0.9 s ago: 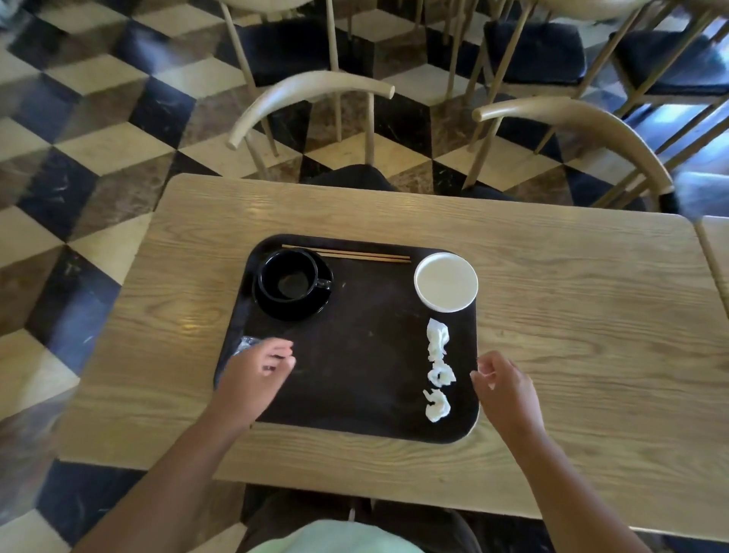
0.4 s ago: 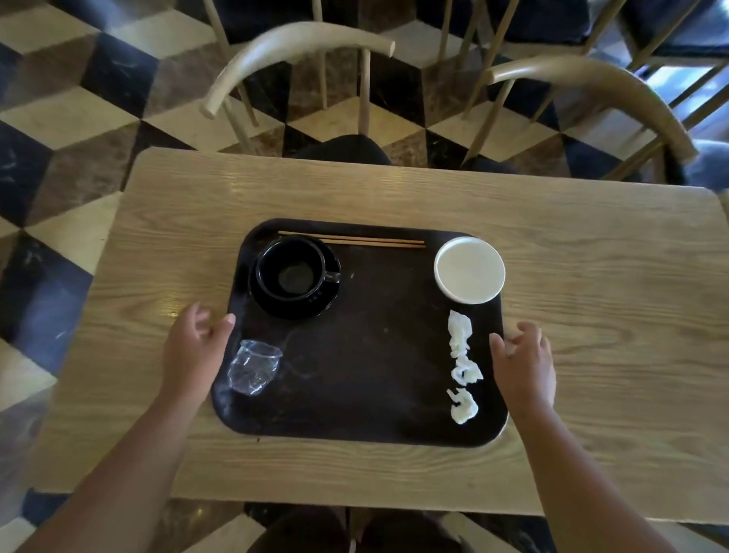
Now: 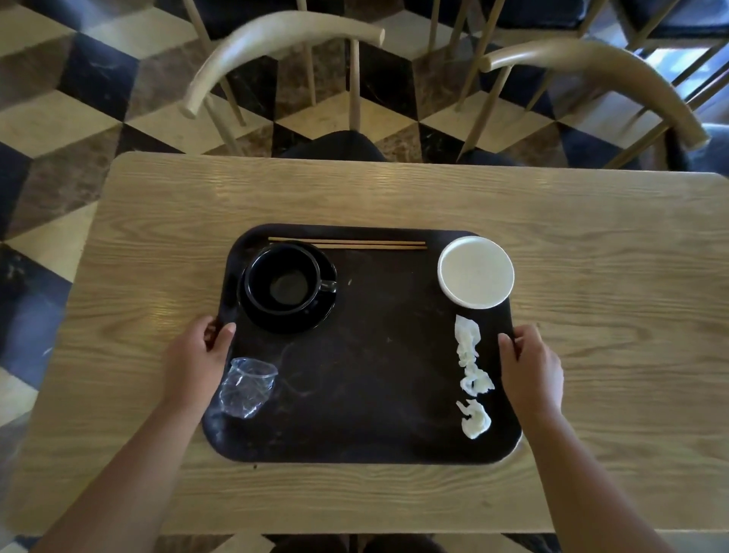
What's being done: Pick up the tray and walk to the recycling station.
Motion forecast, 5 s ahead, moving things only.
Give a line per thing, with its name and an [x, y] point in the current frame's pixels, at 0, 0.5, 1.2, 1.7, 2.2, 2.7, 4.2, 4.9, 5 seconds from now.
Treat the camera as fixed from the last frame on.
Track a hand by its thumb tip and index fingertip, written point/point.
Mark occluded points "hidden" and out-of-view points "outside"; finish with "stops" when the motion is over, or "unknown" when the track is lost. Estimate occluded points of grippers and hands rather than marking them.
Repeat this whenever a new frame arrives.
dark tray with dishes and litter: [363, 342] [366, 344] [376, 325] [387, 304] [299, 415] outside hidden hidden hidden
left hand: [231, 324]/[226, 330] [234, 320]/[221, 342] [195, 284]/[182, 313] [74, 224]/[68, 270] outside unknown
right hand: [506, 337]/[512, 348] [503, 334]/[516, 348] [557, 304]/[574, 328] [699, 254]/outside [627, 273]/[664, 302] [214, 401]/[273, 399] unknown

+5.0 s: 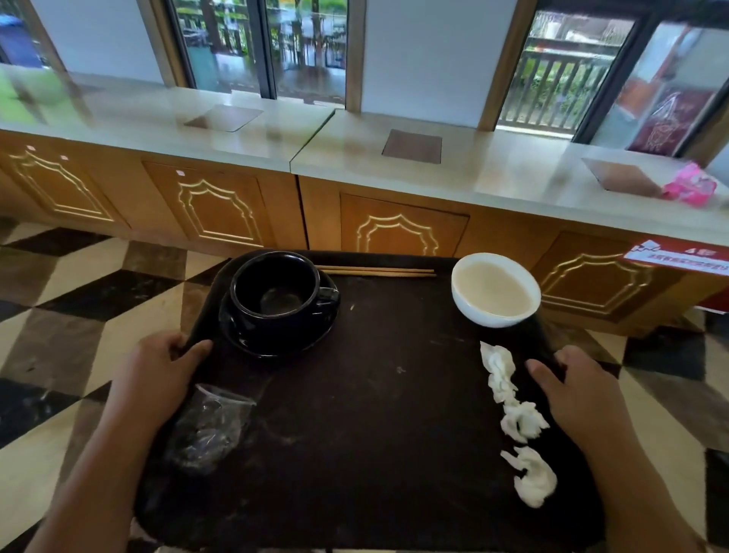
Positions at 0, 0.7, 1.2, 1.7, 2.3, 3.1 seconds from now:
dark tray with dishes and litter: [374, 391] [353, 234] [394, 182] [401, 158] [409, 143] [414, 154]
left hand: [212, 341]/[205, 360] [258, 203]/[254, 210] [320, 162]/[317, 168] [341, 139]/[338, 144] [360, 131]/[357, 134] [370, 143]/[366, 147]
right hand: [530, 360]/[549, 376] [453, 228]/[461, 230] [470, 175]/[477, 176] [464, 153]/[470, 156] [462, 145]/[466, 148] [458, 157]/[461, 160]

